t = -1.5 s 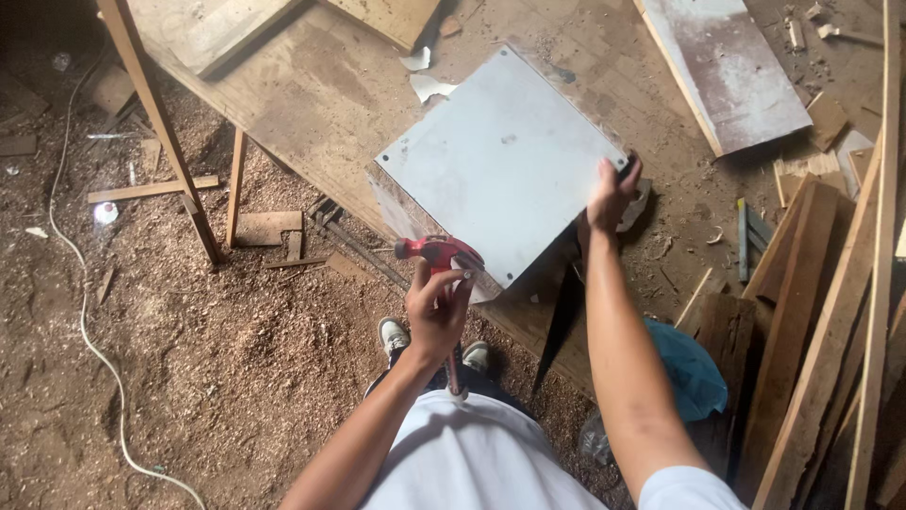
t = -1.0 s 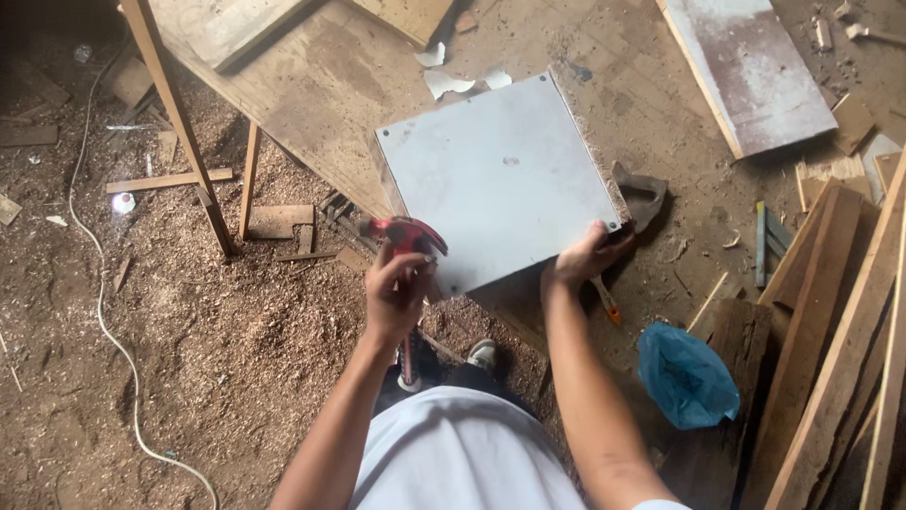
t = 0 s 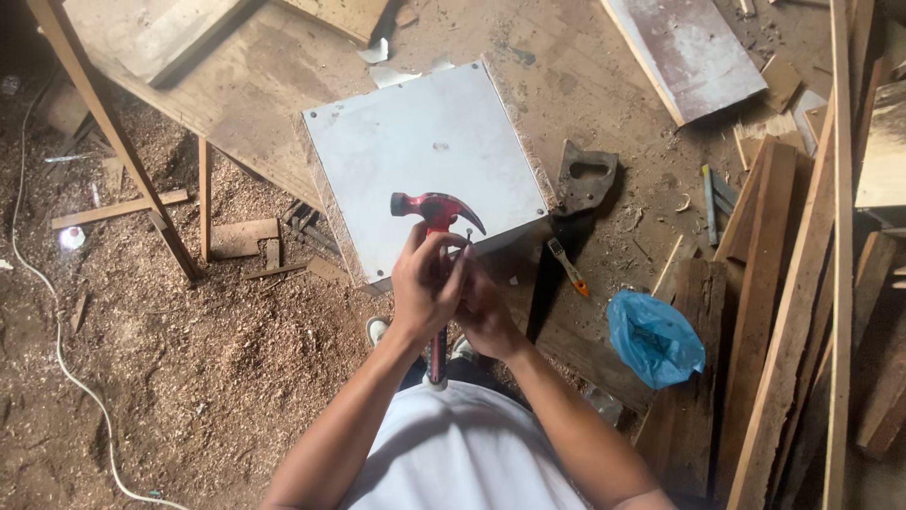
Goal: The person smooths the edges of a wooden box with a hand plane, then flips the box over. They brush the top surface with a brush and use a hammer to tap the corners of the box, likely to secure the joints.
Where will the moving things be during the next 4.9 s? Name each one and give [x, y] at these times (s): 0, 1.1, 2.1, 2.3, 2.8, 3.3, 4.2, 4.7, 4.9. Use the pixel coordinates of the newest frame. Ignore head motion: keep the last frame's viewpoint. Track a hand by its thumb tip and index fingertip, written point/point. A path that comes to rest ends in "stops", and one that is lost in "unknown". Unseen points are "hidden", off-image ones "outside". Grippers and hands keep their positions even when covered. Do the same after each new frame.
red claw hammer: [437, 255] [500, 222] stops
small metal nail: [469, 237] [449, 229] [458, 235] stops
left hand: [465, 253]/[461, 243] [449, 239]/[448, 231] [459, 243]/[459, 237] [455, 245]/[458, 236] stops
right hand: [439, 296]/[434, 277] [488, 242]/[487, 242] [498, 243]/[493, 238] [496, 243]/[493, 242] [496, 241]/[491, 238] stops

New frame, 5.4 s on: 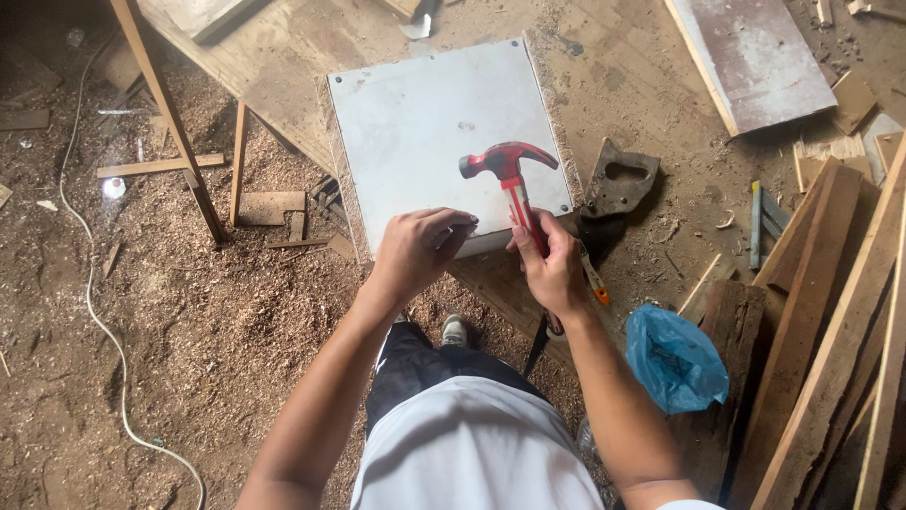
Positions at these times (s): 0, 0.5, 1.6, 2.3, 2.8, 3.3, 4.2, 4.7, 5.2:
red claw hammer: [520, 204] [552, 207] [573, 240] [553, 246] [553, 244] [547, 249] [578, 247] [582, 249] [571, 243]
left hand: [469, 230]/[473, 221] [469, 230]/[474, 221] [474, 234]/[478, 225] [473, 237]/[477, 226] [472, 238]/[477, 231] [471, 239]/[475, 231] [457, 231]/[466, 212] [392, 189]/[379, 144] [410, 186]/[386, 140]
right hand: [516, 229]/[515, 219] [549, 230]/[548, 224] [574, 253]/[580, 230] [560, 265]/[560, 233] [553, 262]/[557, 230] [554, 266]/[555, 233] [576, 261]/[584, 245] [584, 261]/[590, 241] [571, 256]/[579, 245]

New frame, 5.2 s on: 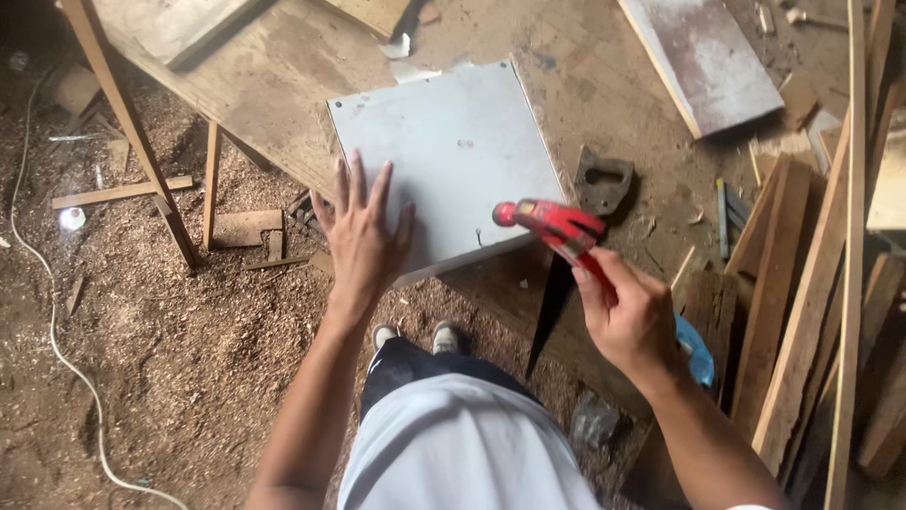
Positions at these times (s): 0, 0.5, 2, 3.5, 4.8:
red claw hammer: [575, 254] [565, 259] [560, 268] [567, 263] [600, 245]
left hand: [411, 207]/[385, 164] [481, 243]/[482, 235] [481, 261]/[481, 252] [417, 206]/[401, 164] [416, 198]/[405, 161]
right hand: [576, 266]/[583, 254] [562, 272]/[571, 260] [562, 281]/[568, 267] [567, 273]/[569, 240] [596, 260]/[598, 240]

